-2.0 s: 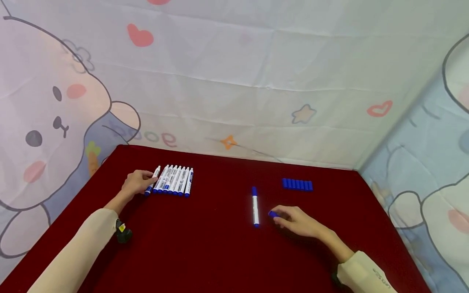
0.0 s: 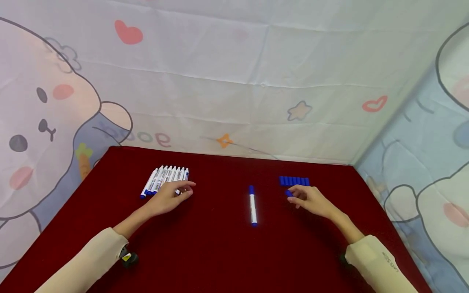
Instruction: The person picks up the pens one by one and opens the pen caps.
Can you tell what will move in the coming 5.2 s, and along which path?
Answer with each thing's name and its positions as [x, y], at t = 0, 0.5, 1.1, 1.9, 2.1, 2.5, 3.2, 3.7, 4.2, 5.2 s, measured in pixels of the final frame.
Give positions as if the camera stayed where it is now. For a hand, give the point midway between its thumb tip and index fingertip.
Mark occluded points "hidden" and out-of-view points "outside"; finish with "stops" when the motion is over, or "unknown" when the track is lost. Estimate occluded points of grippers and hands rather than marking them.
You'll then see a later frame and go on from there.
blue marker cap: [289, 194] [306, 178] [315, 173] [313, 180] stops
left hand: [195, 187] [201, 194] [202, 197] [203, 198] [203, 199] [203, 198] [205, 199] [219, 193] [237, 180] [249, 197]
right hand: [284, 193] [298, 177] [307, 171] [305, 178] [306, 179] [308, 179] [278, 192] [270, 196] [277, 197] [276, 197]

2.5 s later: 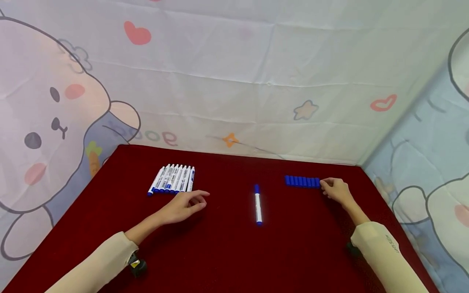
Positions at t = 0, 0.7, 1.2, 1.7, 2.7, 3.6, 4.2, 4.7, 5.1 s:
white marker with blue end: [258, 208] [258, 208] [258, 208] [258, 208] [249, 208] [237, 213] [238, 212] [237, 215] hidden
blue marker cap: [257, 189] [257, 189] [257, 189] [257, 189] [257, 189] [256, 214] [257, 213] [255, 215] hidden
left hand: [208, 197] [211, 197] [224, 192] [242, 179] [254, 196] [244, 211] stops
right hand: [314, 179] [283, 191] [275, 195] [282, 197] [281, 197] [261, 199] [249, 213] [249, 214] unknown

